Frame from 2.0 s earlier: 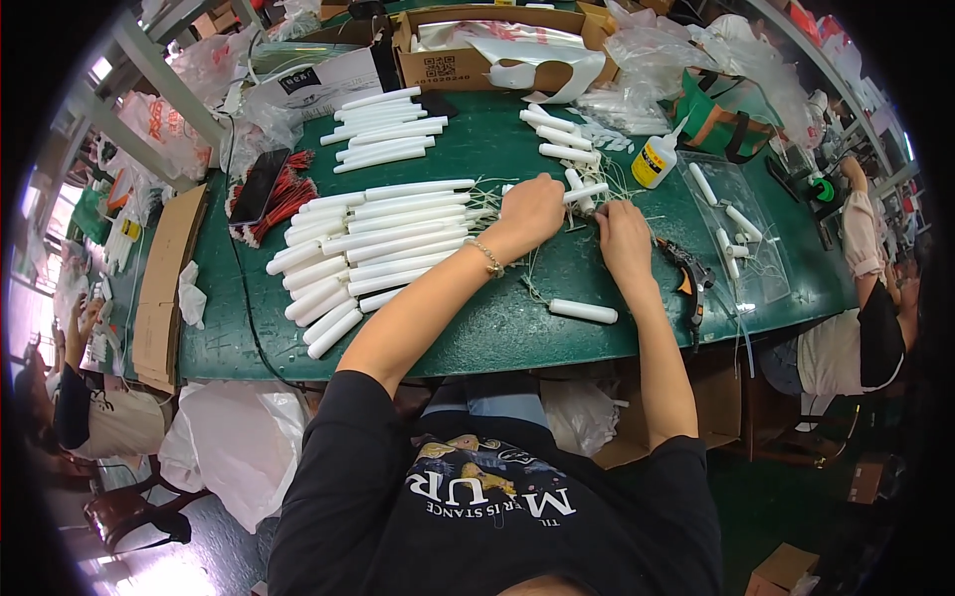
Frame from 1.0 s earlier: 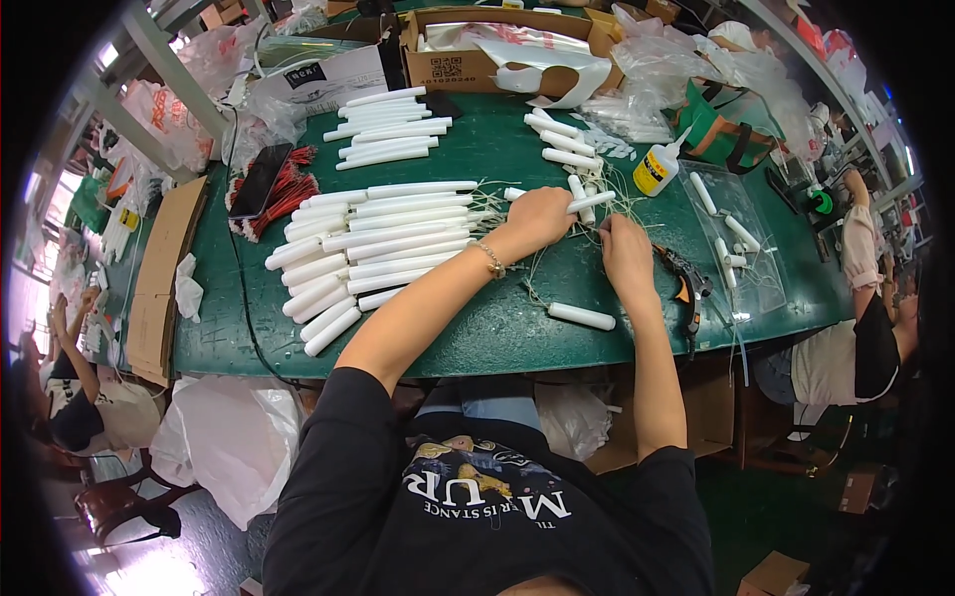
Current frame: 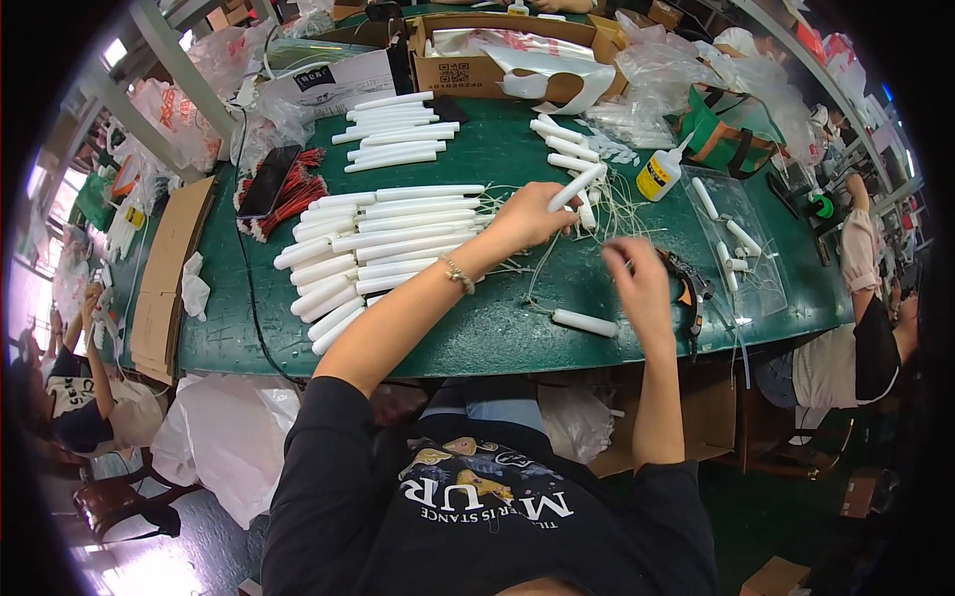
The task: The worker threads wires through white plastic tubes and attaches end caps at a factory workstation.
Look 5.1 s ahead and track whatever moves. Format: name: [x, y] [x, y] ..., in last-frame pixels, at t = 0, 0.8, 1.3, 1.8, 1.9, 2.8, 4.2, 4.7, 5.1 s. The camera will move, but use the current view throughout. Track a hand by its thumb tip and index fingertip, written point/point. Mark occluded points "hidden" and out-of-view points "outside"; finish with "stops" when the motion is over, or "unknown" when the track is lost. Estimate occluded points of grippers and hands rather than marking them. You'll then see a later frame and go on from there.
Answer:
long white plastic tube: [558, 201] [416, 207] [376, 241] [353, 283] [346, 304] [379, 267] [393, 339] [395, 333] [418, 285]
short white tube with wires: [585, 323] [585, 351] [575, 378] [570, 414] [563, 423] [588, 373] [640, 353] [664, 369] [681, 371]
left hand: [575, 219]/[574, 207] [443, 176]/[454, 153] [396, 212]/[416, 209] [371, 251]/[389, 244] [361, 271]/[377, 263] [409, 248]/[420, 251] [429, 336]/[442, 332] [377, 317]/[389, 304] [377, 274]/[393, 244]
right hand: [609, 259]/[612, 243] [579, 317]/[567, 299] [551, 342]/[544, 346] [527, 392]/[518, 390] [522, 397]/[510, 390] [573, 319]/[562, 316] [648, 304]/[638, 297] [687, 330]/[677, 317] [737, 344]/[724, 317]

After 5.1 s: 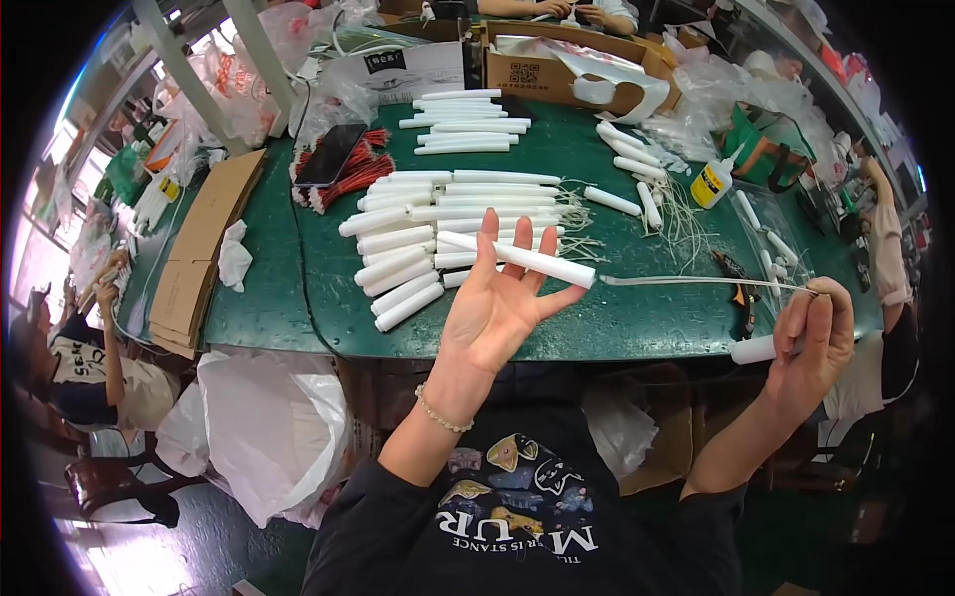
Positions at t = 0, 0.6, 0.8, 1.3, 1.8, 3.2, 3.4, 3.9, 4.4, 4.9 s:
long white plastic tube: [518, 256] [529, 262] [535, 259] [510, 250] [492, 253] [489, 257] [488, 259] [495, 262] [494, 269] [493, 275]
short white tube with wires: [762, 347] [752, 336] [759, 338] [735, 352] [599, 373] [567, 406] [564, 402] [560, 403] [577, 395] [591, 386]
left hand: [476, 239]/[493, 213] [487, 243]/[505, 219] [491, 242]/[508, 219] [464, 237]/[483, 208] [461, 240]/[471, 202] [439, 231]/[485, 212] [438, 235]/[474, 205] [448, 219]/[448, 181] [419, 214]/[429, 208] [402, 208]/[413, 206]
right hand: [822, 299]/[809, 280] [809, 284]/[794, 267] [819, 289]/[804, 271] [751, 293]/[743, 288] [600, 302]/[588, 307] [562, 328]/[553, 342] [560, 329]/[552, 341] [554, 333]/[548, 343] [569, 328]/[563, 336] [584, 319]/[576, 310]

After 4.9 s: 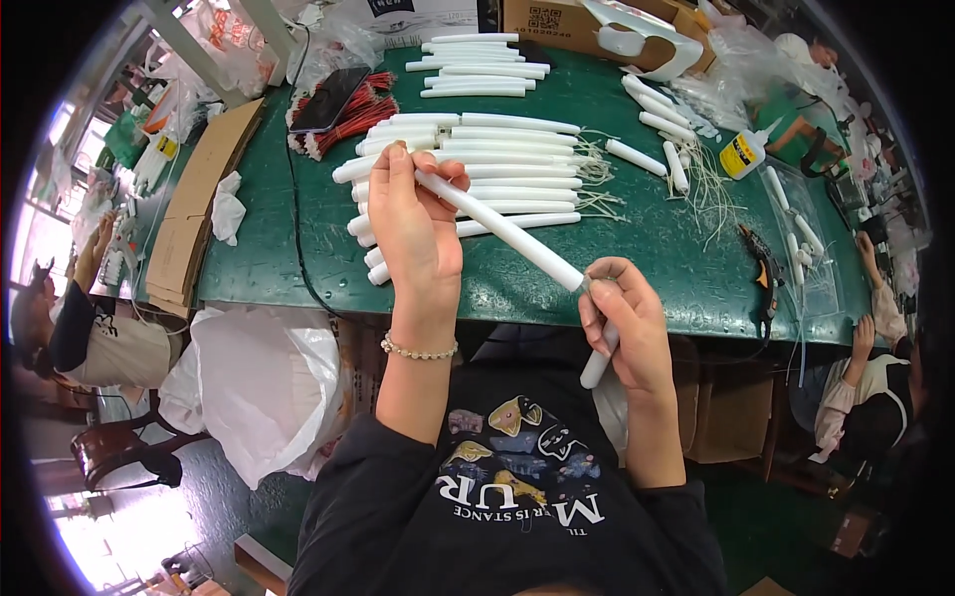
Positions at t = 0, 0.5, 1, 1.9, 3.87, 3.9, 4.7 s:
long white plastic tube: [497, 226] [487, 222] [488, 199] [500, 206] [481, 184] [470, 186] [463, 183]
short white tube with wires: [600, 359] [577, 347] [577, 327] hidden [600, 256] [594, 258] [592, 242]
left hand: [394, 150]/[407, 147] [392, 132]/[405, 131] [400, 99]/[415, 100] [487, 65]/[499, 67] [314, 108]/[341, 100] [309, 110]/[335, 102] [317, 122]/[337, 107]
right hand: [598, 283]/[589, 272] [571, 272]/[559, 252] [572, 240]/[550, 219] [627, 256]/[621, 201] [557, 231]/[555, 216] [551, 231]/[550, 215] [550, 226]/[544, 199]

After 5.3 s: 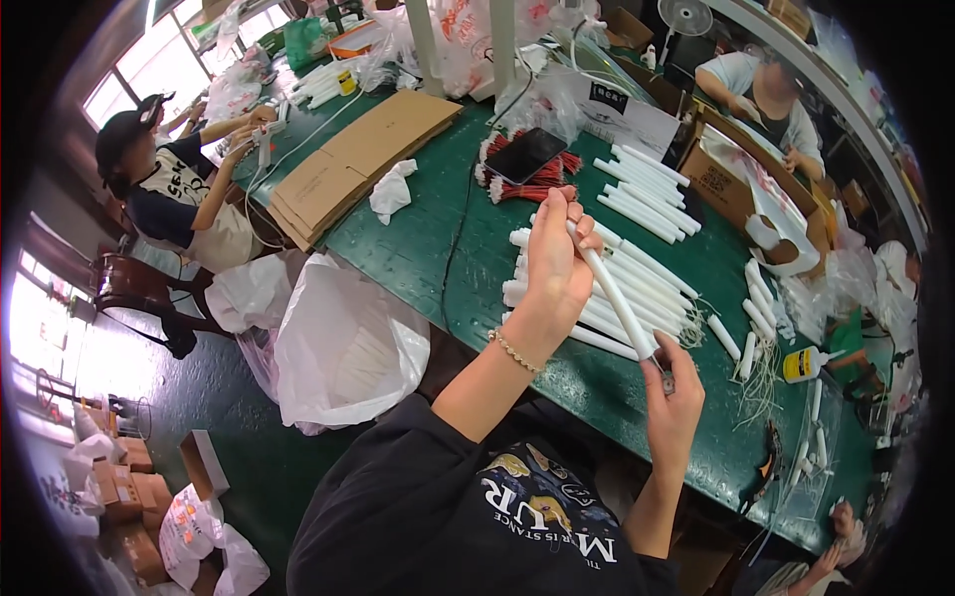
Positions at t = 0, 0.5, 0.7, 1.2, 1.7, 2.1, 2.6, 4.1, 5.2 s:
long white plastic tube: [612, 291] [631, 277] [619, 203] [620, 287] stops
short white tube with wires: [666, 377] [668, 370] [644, 331] [550, 247] stops
short white tube with wires: [724, 337] [724, 337] [724, 337] [724, 337] [724, 337] [728, 338] [857, 345] [661, 471] hidden
left hand: [550, 188]/[569, 192] [573, 143]/[595, 151] [576, 38]/[607, 56] [690, 133]/[692, 141] [737, 295]/[733, 288] [706, 322]/[702, 318] [716, 315]/[715, 312] [693, 376]/[696, 381] [654, 293]/[665, 291]
right hand: [652, 363]/[661, 336] [649, 356]/[664, 322] [649, 351]/[674, 309] [666, 371]/[678, 344] [676, 381]/[682, 362] [738, 358]/[745, 352] [839, 334]/[840, 328] [677, 431]/[674, 416] [679, 438]/[680, 421]

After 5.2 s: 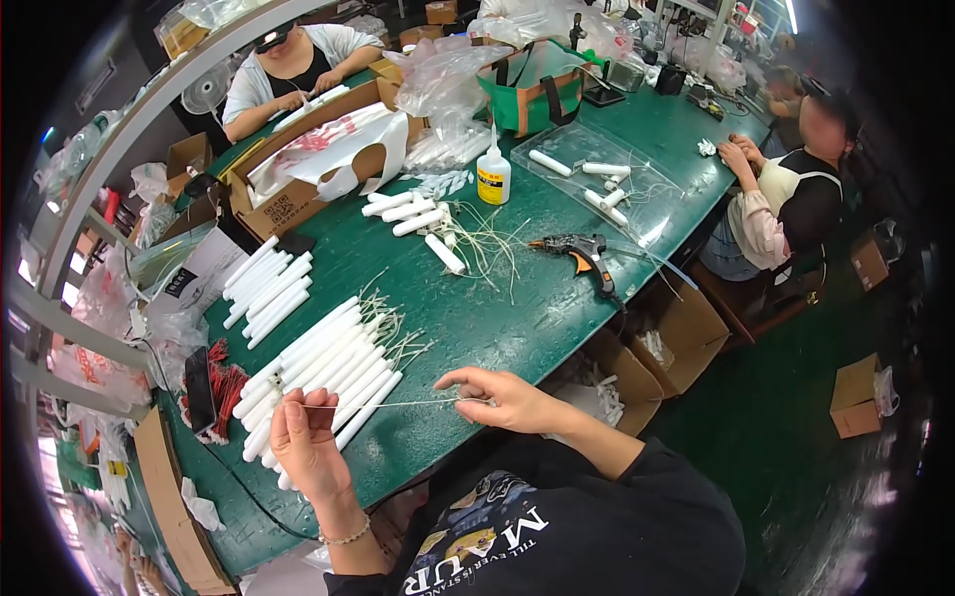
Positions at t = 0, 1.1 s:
left hand: [287, 407]/[294, 389] [271, 306]/[276, 300]
right hand: [460, 406]/[446, 394] [434, 315]/[419, 314]

